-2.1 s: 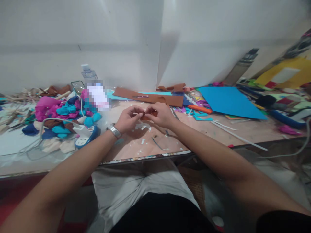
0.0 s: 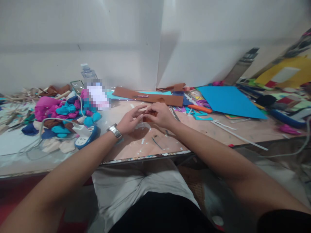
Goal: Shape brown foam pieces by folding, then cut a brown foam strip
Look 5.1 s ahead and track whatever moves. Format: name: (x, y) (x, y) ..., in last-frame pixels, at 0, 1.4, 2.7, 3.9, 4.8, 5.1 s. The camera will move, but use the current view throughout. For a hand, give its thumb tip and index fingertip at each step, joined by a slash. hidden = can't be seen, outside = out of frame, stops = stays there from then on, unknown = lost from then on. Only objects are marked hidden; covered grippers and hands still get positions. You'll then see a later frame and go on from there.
left hand: (146, 117)/(148, 105) (144, 113)/(147, 107) (144, 114)/(143, 110) (146, 116)/(148, 109) stops

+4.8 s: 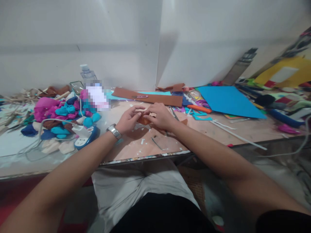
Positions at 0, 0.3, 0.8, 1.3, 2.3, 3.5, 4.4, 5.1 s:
left hand: (143, 113)/(145, 109) (144, 114)/(147, 109) (144, 117)/(146, 106) (145, 122)/(147, 108) (145, 117)/(146, 108) stops

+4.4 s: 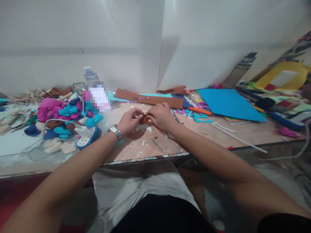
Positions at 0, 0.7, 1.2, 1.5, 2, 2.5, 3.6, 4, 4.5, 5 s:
small brown foam strip: (147, 121) (147, 121) (146, 121) (147, 121) (148, 121) (147, 121) (153, 126) stops
left hand: (143, 115)/(143, 114) (145, 116)/(144, 116) (145, 116)/(145, 115) (145, 116)/(145, 114) (148, 120)/(149, 109) (147, 122)/(150, 107) (143, 114)/(144, 112) (146, 117)/(144, 115) (147, 118)/(145, 115) (145, 116)/(143, 114)
right hand: (147, 116)/(148, 116) (146, 117)/(148, 118) (146, 117)/(147, 118) (146, 117)/(147, 118) (144, 118)/(147, 119) (143, 121)/(142, 120) (145, 117)/(146, 119) (145, 118)/(148, 119) (145, 119)/(148, 120) (145, 118)/(147, 116)

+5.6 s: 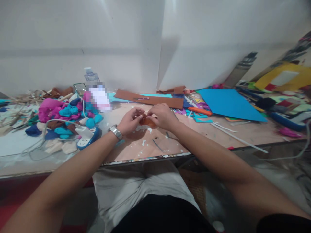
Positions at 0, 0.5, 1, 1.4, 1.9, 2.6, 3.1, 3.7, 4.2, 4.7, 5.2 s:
left hand: (143, 116)/(144, 112) (144, 117)/(144, 113) (147, 120)/(148, 113) (147, 119)/(149, 112) (146, 117)/(149, 110) (144, 125)/(146, 104) (147, 126)/(149, 109) (144, 126)/(149, 117) (146, 117)/(146, 111) (145, 115)/(145, 112) (145, 116)/(145, 114)

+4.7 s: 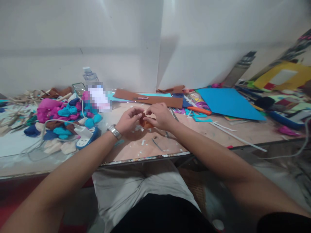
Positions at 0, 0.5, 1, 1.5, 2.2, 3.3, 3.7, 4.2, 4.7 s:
small brown foam strip: (147, 124) (146, 122) (146, 122) (145, 121) (145, 123) (145, 123) (145, 122) (145, 126) (148, 115)
right hand: (143, 118)/(147, 116) (145, 117)/(148, 117) (145, 116)/(148, 117) (146, 117)/(147, 117) (145, 117)/(147, 118) (145, 117)/(146, 119) (144, 117)/(147, 118) (144, 119)/(140, 118) (150, 109)/(148, 108)

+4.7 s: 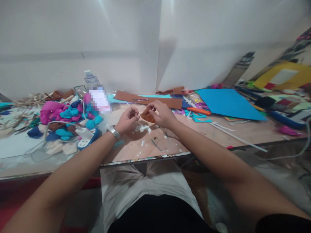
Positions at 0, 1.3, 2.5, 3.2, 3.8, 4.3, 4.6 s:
small brown foam strip: (148, 116) (149, 116) (146, 122) stops
left hand: (141, 117)/(139, 114) (142, 116)/(140, 112) (145, 117)/(145, 112) (142, 116)/(142, 113) (144, 117)/(143, 116) stops
right hand: (150, 111)/(148, 109) (150, 110)/(148, 109) (144, 119)/(142, 118) (144, 118)/(146, 117) stops

